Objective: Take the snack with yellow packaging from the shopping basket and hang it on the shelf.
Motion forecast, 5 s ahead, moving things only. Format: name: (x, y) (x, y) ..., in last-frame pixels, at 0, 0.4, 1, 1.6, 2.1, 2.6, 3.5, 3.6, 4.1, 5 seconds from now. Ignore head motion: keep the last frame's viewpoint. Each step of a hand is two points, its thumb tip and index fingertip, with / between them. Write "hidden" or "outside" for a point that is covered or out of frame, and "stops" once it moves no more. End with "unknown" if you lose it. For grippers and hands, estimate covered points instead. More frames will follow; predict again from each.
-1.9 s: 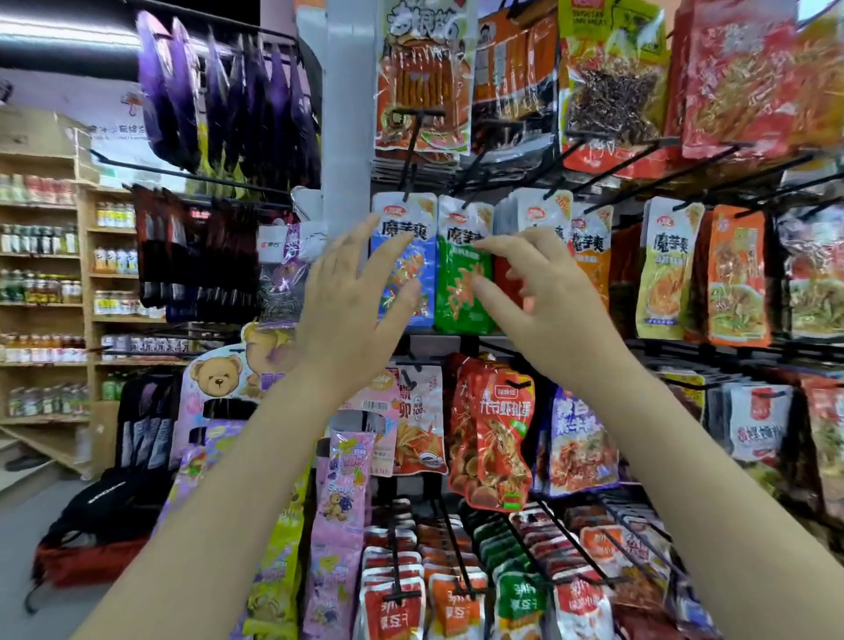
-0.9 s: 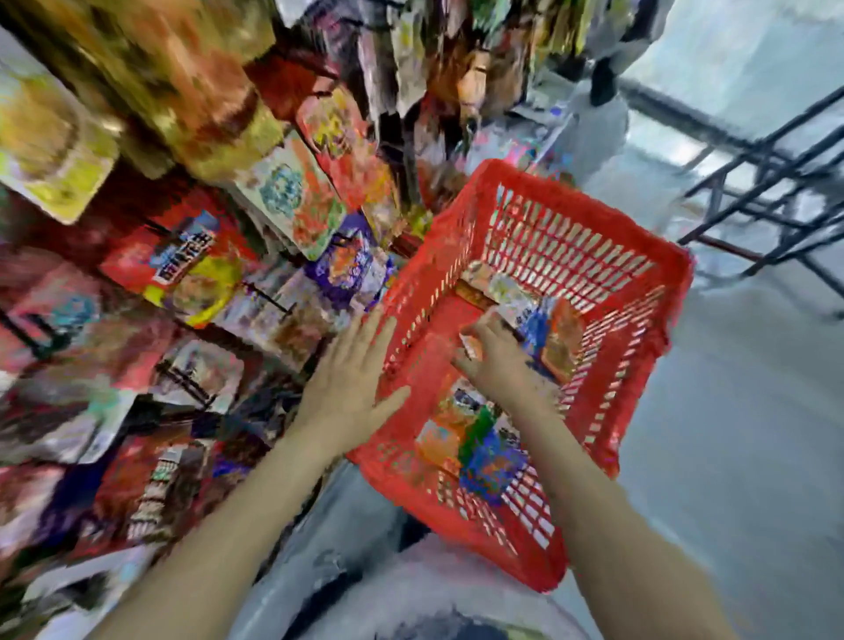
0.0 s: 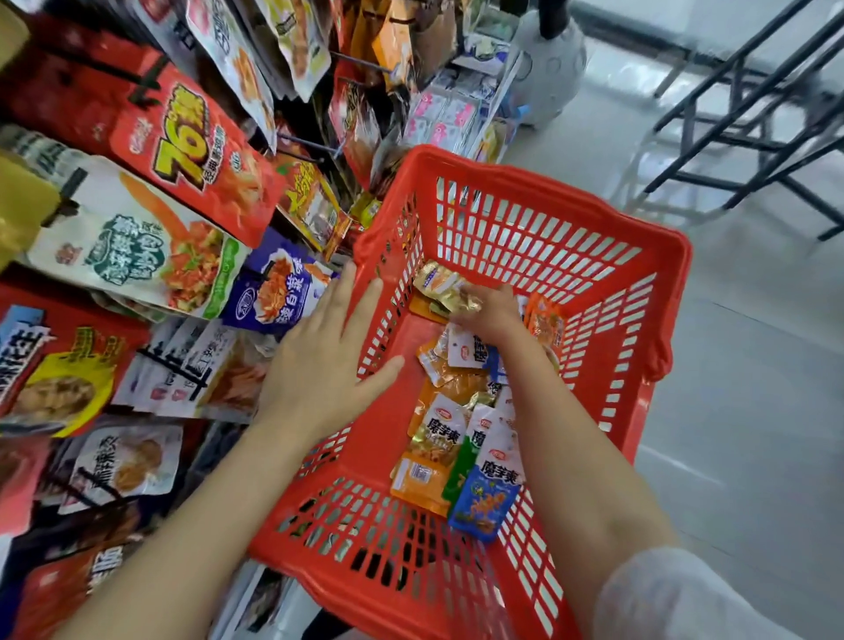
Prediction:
orange konjac snack packet: hidden hidden (443, 249) (456, 284) (423, 366) (69, 489) hidden hidden hidden hidden
left hand: (399, 352)/(370, 273) (399, 352)/(369, 275) (400, 352)/(370, 274) (389, 382)/(399, 373) (325, 382)/(328, 363) (140, 573)/(188, 510) unknown
right hand: (450, 314)/(465, 289) (430, 333)/(472, 292) (435, 292)/(446, 284) (450, 349)/(452, 329) (439, 398)/(447, 357) (147, 543)/(191, 447) outside unknown

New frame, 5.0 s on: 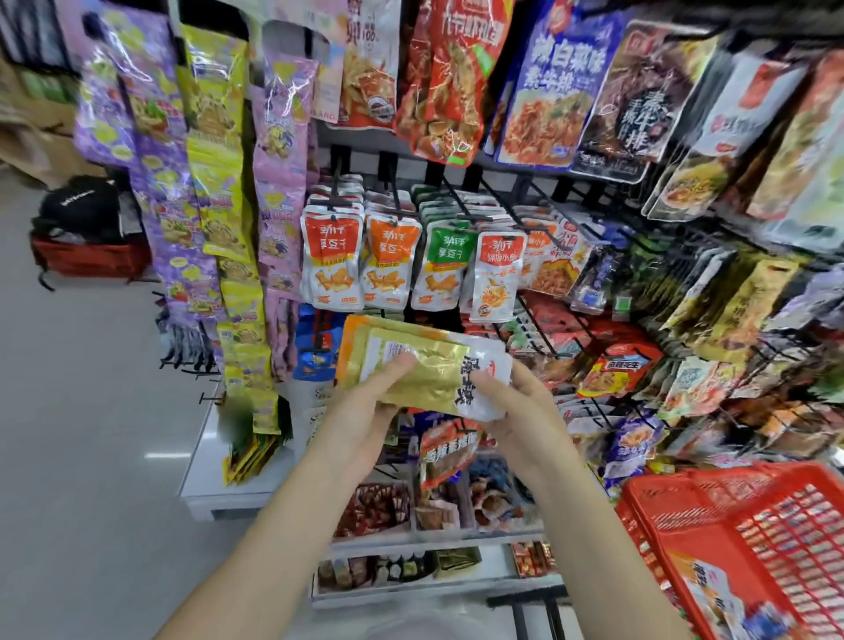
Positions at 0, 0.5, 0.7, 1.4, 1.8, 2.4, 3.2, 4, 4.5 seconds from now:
yellow konjac snack packet: (433, 369) (589, 192) (676, 92) outside hidden hidden hidden hidden hidden
orange konjac snack packet: (351, 346) (508, 279) (588, 231) (737, 54) (749, 27) outside outside outside outside
left hand: (415, 362)/(411, 357) (557, 259)/(535, 212) (662, 161)/(650, 134) outside outside outside outside outside outside
right hand: (466, 381)/(467, 361) (594, 149)/(615, 149) (684, 21)/(704, 35) outside outside outside outside outside outside

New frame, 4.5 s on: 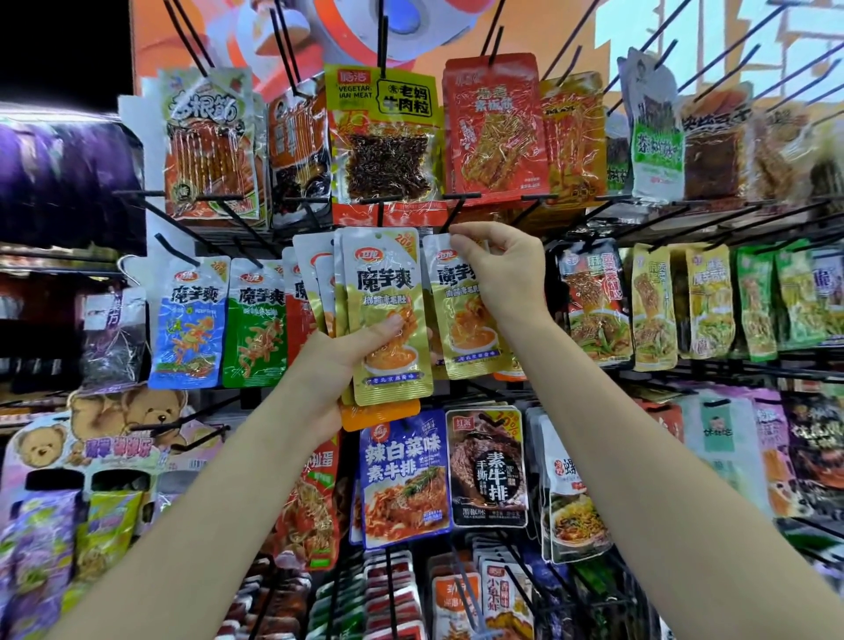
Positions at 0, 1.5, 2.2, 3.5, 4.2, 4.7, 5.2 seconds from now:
yellow konjac snack packet: (466, 305) (424, 320) hidden hidden hidden hidden hidden
yellow konjac snack packet: (388, 314) (464, 303) (459, 303) (429, 317) hidden hidden hidden
yellow konjac snack packet: hidden (358, 303) (365, 307) (459, 309) (455, 307) (457, 309) (444, 315)
orange konjac snack packet: (377, 414) (367, 401) (370, 408) (345, 333) (353, 335) (353, 340) (354, 344)
left hand: (404, 325)/(411, 330) (378, 293)/(403, 313) (384, 298)/(408, 316) (364, 291)/(393, 323) (369, 294)/(395, 323) unknown
right hand: (454, 238)/(452, 230) (450, 226)/(453, 257) (444, 229)/(450, 248) (460, 223)/(463, 266) (449, 234)/(448, 242) (454, 230)/(454, 238) (465, 251)/(481, 234)

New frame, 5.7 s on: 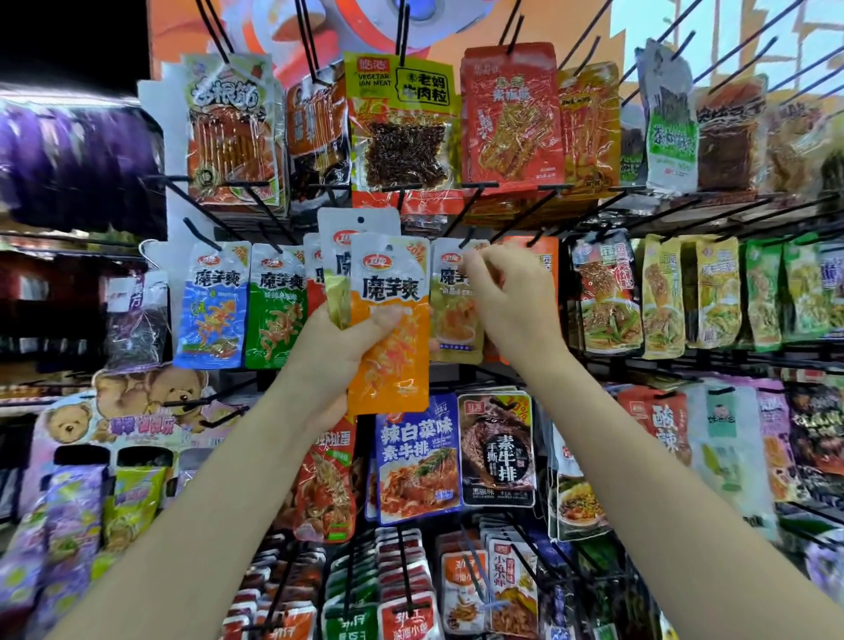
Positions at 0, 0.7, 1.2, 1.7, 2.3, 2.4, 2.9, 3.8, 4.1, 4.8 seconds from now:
yellow konjac snack packet: (340, 264) (300, 294) (305, 300) (305, 305) (377, 304) (393, 300) (431, 303) (476, 293) (468, 298) (472, 288)
orange konjac snack packet: (389, 325) (425, 293) (410, 286) (392, 289) stops
left hand: (404, 309)/(406, 310) (328, 272)/(333, 285) (329, 276)/(335, 290) (325, 292)/(333, 304) (386, 287)/(378, 290) (366, 265)/(356, 255) (424, 253)/(433, 253) (469, 219)/(467, 226) (456, 239)/(443, 219) (540, 341)/(536, 314)
right hand: (465, 255)/(464, 277) (421, 228)/(418, 254) (403, 212)/(402, 232) (417, 246)/(433, 217) (387, 243)/(402, 276) (408, 240)/(411, 259) (455, 237)/(463, 248) (473, 221)/(468, 233) (484, 239)/(491, 220) (586, 343)/(579, 336)

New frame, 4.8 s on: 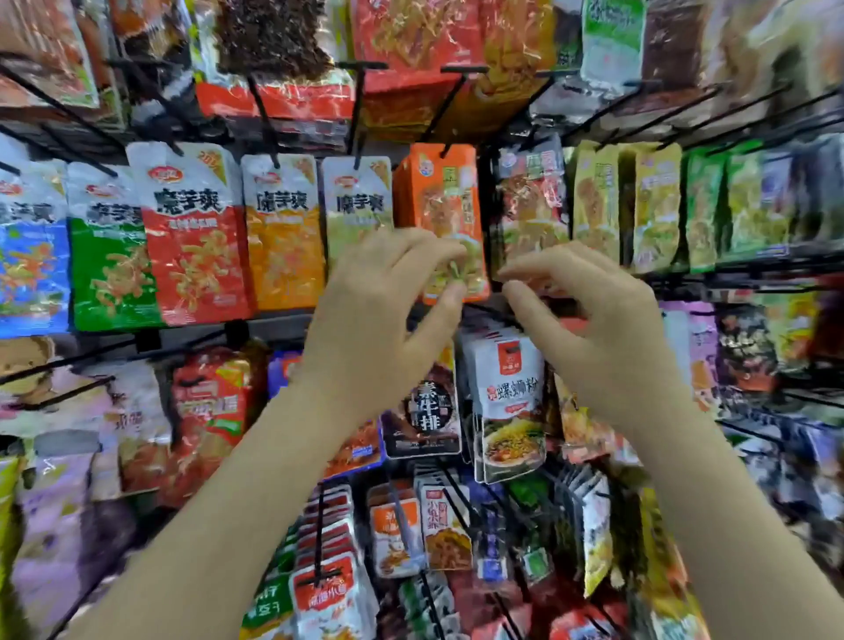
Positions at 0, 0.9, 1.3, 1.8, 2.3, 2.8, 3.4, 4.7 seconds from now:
orange konjac snack packet: hidden outside outside hidden hidden hidden outside (694, 530)
yellow konjac snack packet: hidden outside outside outside outside outside outside (647, 537)
left hand: (445, 275)/(445, 243) outside outside outside outside outside outside (675, 550)/(654, 508)
right hand: (502, 276)/(497, 268) outside outside outside outside outside outside (699, 515)/(691, 518)

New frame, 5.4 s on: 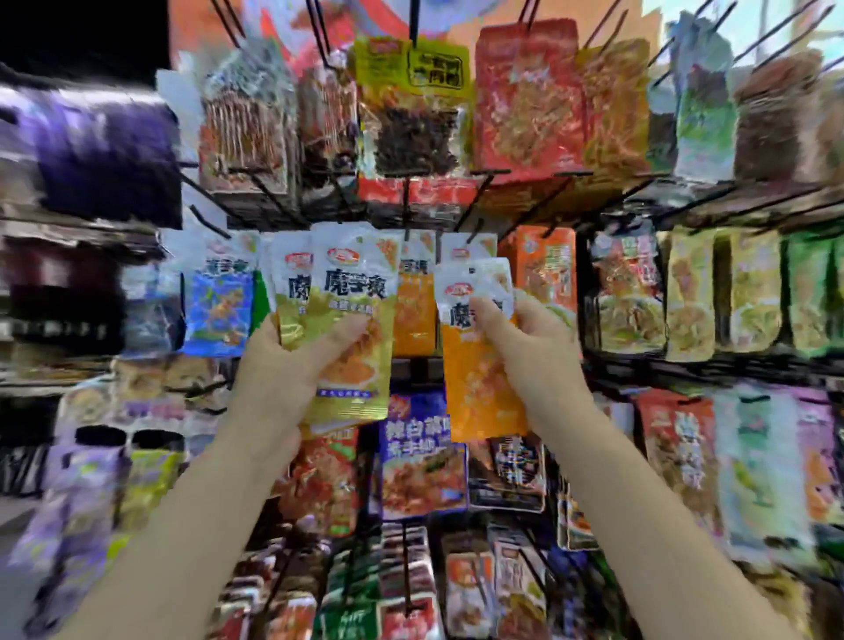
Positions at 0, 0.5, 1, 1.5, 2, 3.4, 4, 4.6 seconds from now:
orange konjac snack packet: (480, 350) (403, 271) (408, 276) (415, 267) stops
yellow konjac snack packet: (353, 323) (266, 280) (254, 288) (283, 295) (352, 309) (445, 284) (430, 291) (430, 291)
yellow konjac snack packet: (293, 303) (250, 261) (253, 269) (292, 272) (317, 307) (387, 297) (480, 289) (485, 278)
orange konjac snack packet: hidden hidden hidden hidden (321, 398) (340, 281) (378, 312) (388, 308)
left hand: (368, 325)/(348, 314) (317, 293)/(309, 286) (317, 297)/(313, 290) (352, 305)/(340, 289) (332, 283)/(338, 300) (406, 271)/(391, 280) (384, 280)/(401, 298) (398, 279)/(407, 301)
right hand: (474, 301)/(472, 313) (410, 201)/(415, 240) (411, 204)/(410, 224) (380, 259)/(396, 290) (405, 291)/(407, 280) (496, 219)/(496, 226) (494, 240)/(487, 240) (484, 208)/(483, 226)

